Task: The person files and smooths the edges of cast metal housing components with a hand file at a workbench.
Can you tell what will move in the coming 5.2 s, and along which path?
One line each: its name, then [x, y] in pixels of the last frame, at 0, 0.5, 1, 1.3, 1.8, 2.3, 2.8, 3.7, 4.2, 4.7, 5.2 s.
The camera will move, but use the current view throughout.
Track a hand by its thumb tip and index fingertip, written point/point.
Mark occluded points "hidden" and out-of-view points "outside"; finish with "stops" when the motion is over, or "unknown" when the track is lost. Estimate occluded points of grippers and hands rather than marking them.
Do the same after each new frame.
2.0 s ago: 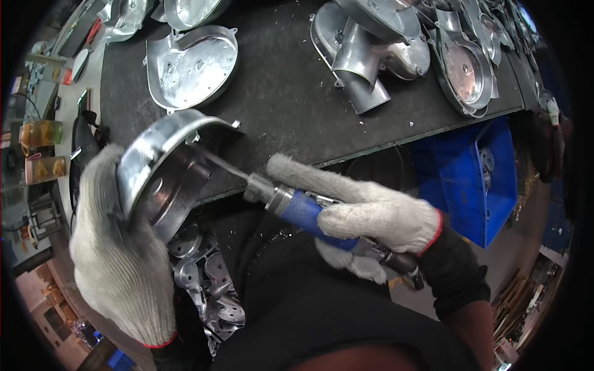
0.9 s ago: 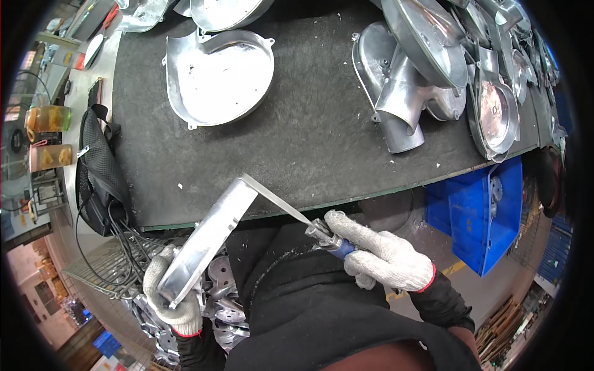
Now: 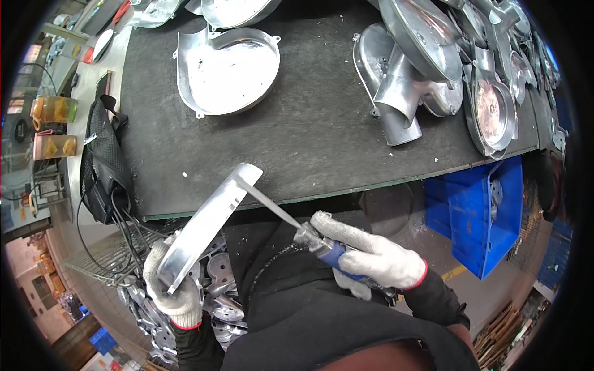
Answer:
blue-handled pneumatic file: [317, 245] [323, 246] [334, 223] [328, 228] [331, 244] [307, 266] [326, 268] [322, 289] [334, 246] [325, 223] [372, 197]
cast metal spiral housing: [208, 224] [212, 223] [211, 219] [214, 219] [222, 219] [206, 210] [209, 207] [209, 193] [212, 179] [188, 166] [330, 106]
left hand: [175, 265]/[157, 250] [169, 267]/[156, 249] [172, 259]/[154, 244] [181, 268]/[159, 244] [189, 258]/[169, 244] [183, 269]/[157, 236] [182, 255]/[164, 216] [192, 226]/[172, 211] [186, 219]/[164, 196] [169, 193]/[155, 191] [276, 172]/[247, 122]
right hand: [337, 266]/[315, 229] [347, 266]/[324, 220] [354, 258]/[330, 233] [359, 260]/[343, 205] [357, 267]/[333, 219] [352, 308]/[320, 272] [357, 316]/[341, 277] [354, 328]/[325, 290] [369, 297]/[356, 252] [356, 293]/[343, 222] [434, 214]/[450, 127]

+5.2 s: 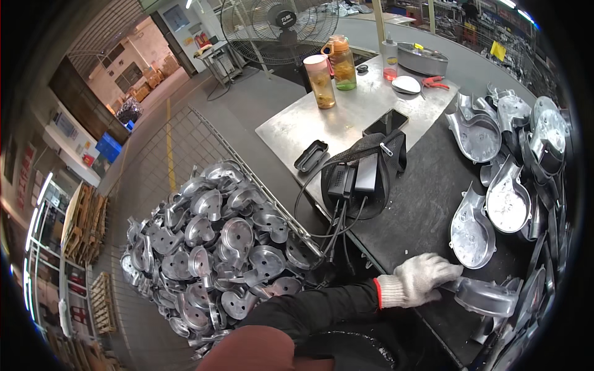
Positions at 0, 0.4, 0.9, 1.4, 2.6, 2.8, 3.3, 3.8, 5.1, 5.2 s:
blue-handled pneumatic file: [456, 345] [458, 351] [451, 335] [430, 350] [421, 355] [414, 350] [403, 356] [433, 345] [422, 344] [424, 343]
cast metal spiral housing: [484, 297] [443, 266] [410, 263] [418, 270] [446, 279] [444, 282] [447, 282] [454, 281] [445, 277] [444, 278]
left hand: [433, 297]/[459, 267] [395, 255]/[421, 249] [356, 257]/[390, 248] [362, 266]/[398, 254] [378, 281]/[417, 266] [377, 280]/[411, 268] [396, 281]/[420, 264] [408, 281]/[426, 264] [386, 276]/[413, 264] [384, 278]/[411, 267]
right hand: [467, 369]/[503, 338] [441, 369]/[469, 345] [439, 359]/[463, 324] [442, 369]/[434, 334] outside/[436, 342] outside/[425, 341] outside/[417, 343] outside/[428, 345] outside/[416, 348] outside/[421, 345]

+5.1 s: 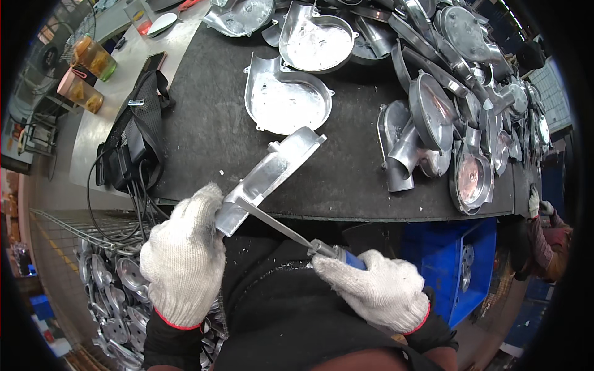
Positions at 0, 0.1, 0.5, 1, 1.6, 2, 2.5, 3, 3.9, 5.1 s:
blue-handled pneumatic file: [329, 251] [330, 248] [304, 280] [303, 288] [298, 298] [301, 304] [298, 304] [367, 171] [359, 180] [358, 175]
cast metal spiral housing: [271, 176] [271, 179] [271, 191] [272, 192] [270, 187] [271, 184] [260, 183] [64, 267] hidden hidden
cast metal spiral housing: [290, 99] [290, 99] [290, 99] [290, 99] [290, 99] [290, 99] [290, 99] [290, 99] [290, 99] [258, 197]
left hand: [199, 233]/[213, 199] [199, 237]/[213, 203] [203, 252]/[212, 205] [206, 245]/[209, 212] [208, 237]/[208, 207] [216, 233]/[209, 207] [206, 237]/[203, 208] [85, 295]/[90, 294] [294, 163]/[294, 109] [199, 177]/[211, 177]
right hand: [343, 287]/[321, 264] [347, 284]/[326, 255] [325, 302]/[304, 269] [328, 310]/[304, 269] [324, 324]/[298, 280] [327, 329]/[300, 289] [327, 333]/[295, 288] [365, 203]/[382, 159] [359, 216]/[370, 170] [362, 210]/[372, 169]

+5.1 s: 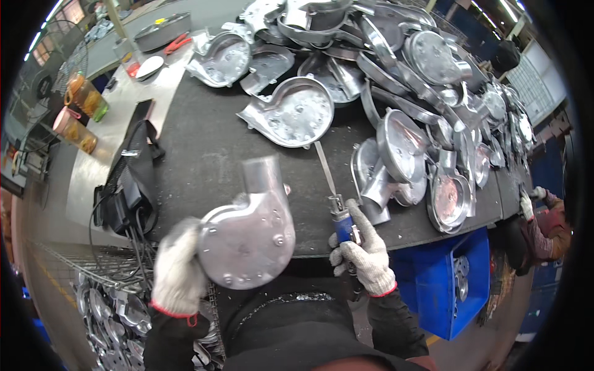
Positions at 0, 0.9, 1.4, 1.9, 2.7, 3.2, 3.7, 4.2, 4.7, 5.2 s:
blue-handled pneumatic file: [340, 213] [349, 290] [350, 294] [348, 285] [341, 275] [339, 275] [340, 274] [332, 275] [332, 275] [328, 254]
cast metal spiral housing: [249, 238] [265, 222] [262, 221] [263, 218] [262, 216] [271, 223] [270, 222] [265, 222] stops
left hand: [195, 223]/[206, 222] [260, 264]/[238, 244] [260, 262]/[237, 244] [248, 261]/[233, 235] [252, 262]/[231, 230] [259, 269]/[236, 242] [258, 266]/[236, 241] [250, 269]/[232, 239] stops
right hand: [344, 246]/[354, 206] [355, 312]/[356, 281] [358, 315]/[358, 283] [362, 310]/[357, 274] [357, 301]/[351, 262] [340, 301]/[353, 259] [343, 301]/[353, 258] [340, 302]/[341, 261] [338, 305]/[342, 265] [336, 281]/[345, 242]

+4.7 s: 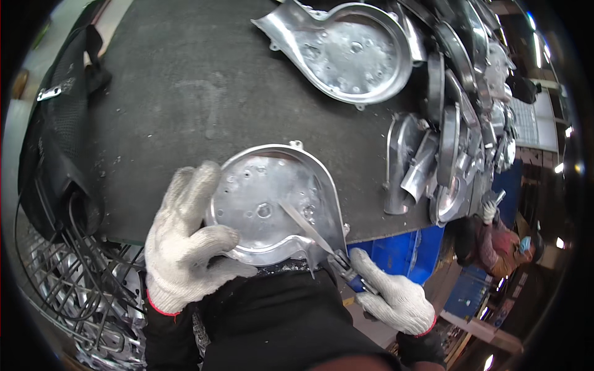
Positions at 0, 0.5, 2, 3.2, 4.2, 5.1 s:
blue-handled pneumatic file: [344, 267] [345, 245] [330, 231] [314, 237] [340, 252] [378, 254]
cast metal spiral housing: [273, 205] [270, 207] [270, 190] [272, 191] [277, 193] [271, 193]
left hand: [255, 277]/[230, 238] [253, 278]/[226, 240] [247, 250]/[222, 167] [246, 246]/[208, 168] [244, 246]/[216, 179] [252, 255]/[230, 233]
right hand: [355, 303]/[354, 255] [358, 283]/[362, 230] [349, 274]/[349, 210] [340, 272]/[329, 213] [358, 286]/[350, 233] [382, 298]/[393, 235]

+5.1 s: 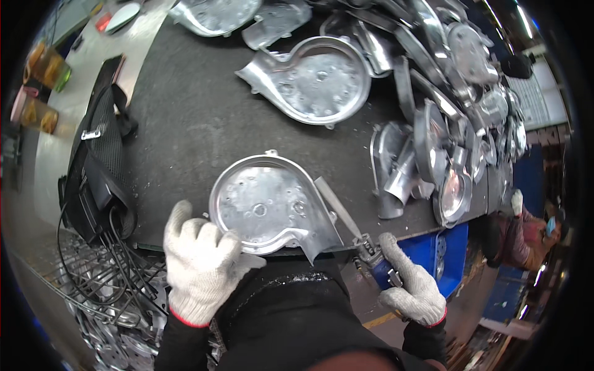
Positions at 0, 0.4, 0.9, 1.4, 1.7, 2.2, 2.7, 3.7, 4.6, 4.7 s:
blue-handled pneumatic file: [371, 256] [367, 278] [307, 271] [306, 270] [318, 256] [305, 284] [305, 249] [295, 279] [324, 279] [341, 285]
cast metal spiral housing: [266, 205] [295, 218] [229, 213] [235, 219] [225, 216] [225, 224] [227, 228] [220, 230] [300, 218] [292, 209]
left hand: [254, 257]/[233, 236] [294, 175]/[303, 169] [219, 228]/[189, 193] [216, 233]/[191, 206] [210, 231]/[177, 207] [221, 241]/[191, 217] [215, 243]/[195, 224] [210, 243]/[189, 224] [287, 244]/[251, 189] [283, 259]/[218, 189]
right hand: [379, 299]/[385, 237] [374, 314]/[375, 252] [322, 307]/[313, 251] [317, 306]/[307, 271] [325, 291]/[320, 264] [337, 310]/[310, 262] [343, 282]/[320, 251] [320, 298]/[298, 254] [352, 306]/[331, 260] [364, 314]/[343, 267]

